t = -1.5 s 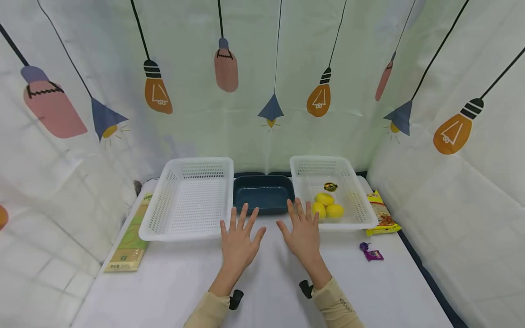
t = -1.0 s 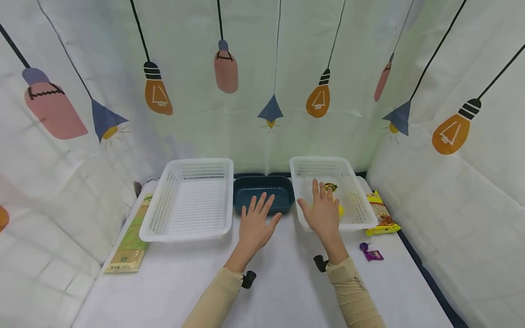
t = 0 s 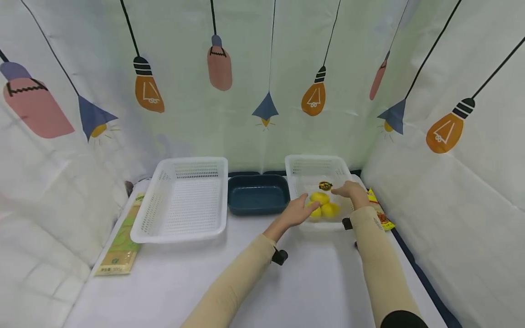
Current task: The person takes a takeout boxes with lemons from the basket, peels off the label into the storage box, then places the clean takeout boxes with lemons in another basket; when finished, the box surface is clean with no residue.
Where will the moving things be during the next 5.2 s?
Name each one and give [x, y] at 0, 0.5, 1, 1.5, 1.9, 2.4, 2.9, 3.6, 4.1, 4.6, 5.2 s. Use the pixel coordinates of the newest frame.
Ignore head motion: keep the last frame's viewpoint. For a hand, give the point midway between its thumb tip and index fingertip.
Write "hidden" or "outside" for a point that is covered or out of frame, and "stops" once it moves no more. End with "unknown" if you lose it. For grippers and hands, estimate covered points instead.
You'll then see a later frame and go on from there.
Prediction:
clear plastic takeout box with lemons: [320, 195] [320, 195] [321, 194] [321, 193] [322, 184] [314, 177] [294, 185] [267, 228] [259, 251] stops
black and yellow sticker label: [325, 186] [325, 186] [325, 186] [326, 186] [327, 176] [319, 168] [300, 173] [274, 214] [263, 236] stops
left hand: [306, 199] [308, 197] [309, 202] [311, 203] [307, 193] [294, 188] [270, 198] [241, 246] [229, 269] stops
right hand: [333, 190] [332, 196] [333, 198] [335, 200] [339, 189] [332, 180] [313, 187] [284, 235] [273, 260] [274, 257] [271, 242]

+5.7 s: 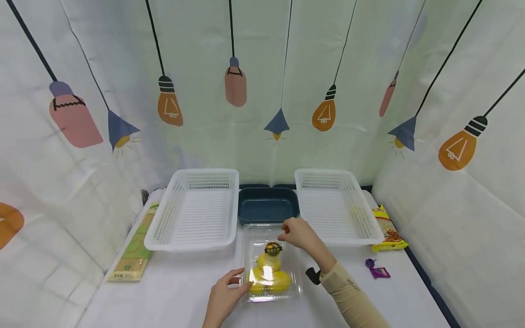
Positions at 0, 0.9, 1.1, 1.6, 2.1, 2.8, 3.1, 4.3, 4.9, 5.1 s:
black and yellow sticker label: [273, 249] [273, 249] [273, 249] [273, 250] [273, 250] [272, 247] [270, 237] [275, 202] stops
right hand: [271, 238] [268, 247] [269, 248] [267, 251] [267, 251] [265, 246] [263, 235] [269, 200] stops

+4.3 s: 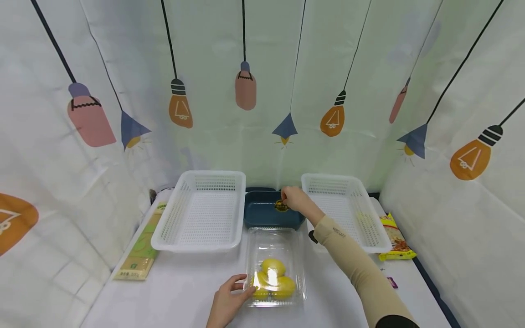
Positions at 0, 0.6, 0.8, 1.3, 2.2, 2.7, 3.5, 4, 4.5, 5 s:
black and yellow sticker label: [281, 206] [282, 202] [280, 205] [279, 208] [281, 217] stops
right hand: [275, 203] [276, 199] [275, 201] [274, 204] [270, 203] [283, 218] [289, 266] [287, 266] [288, 264] [288, 261]

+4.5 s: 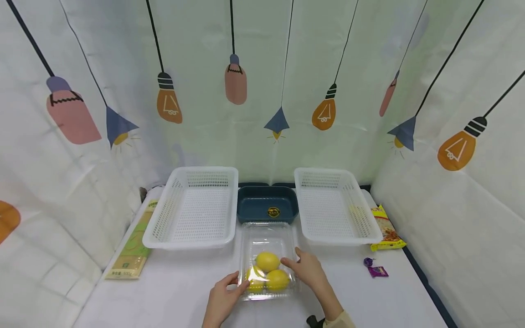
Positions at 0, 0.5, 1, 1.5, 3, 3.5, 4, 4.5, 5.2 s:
clear plastic takeout box with lemons: [267, 261] [268, 258] [268, 249] [259, 233] [206, 197] [200, 205] [199, 209] stops
left hand: [235, 281] [235, 281] [234, 271] [223, 256] [168, 205] [161, 217] [160, 221] [160, 220] [174, 206]
right hand: [281, 258] [282, 256] [283, 246] [280, 238] [223, 197] [218, 198] [212, 201] [209, 204] [227, 209]

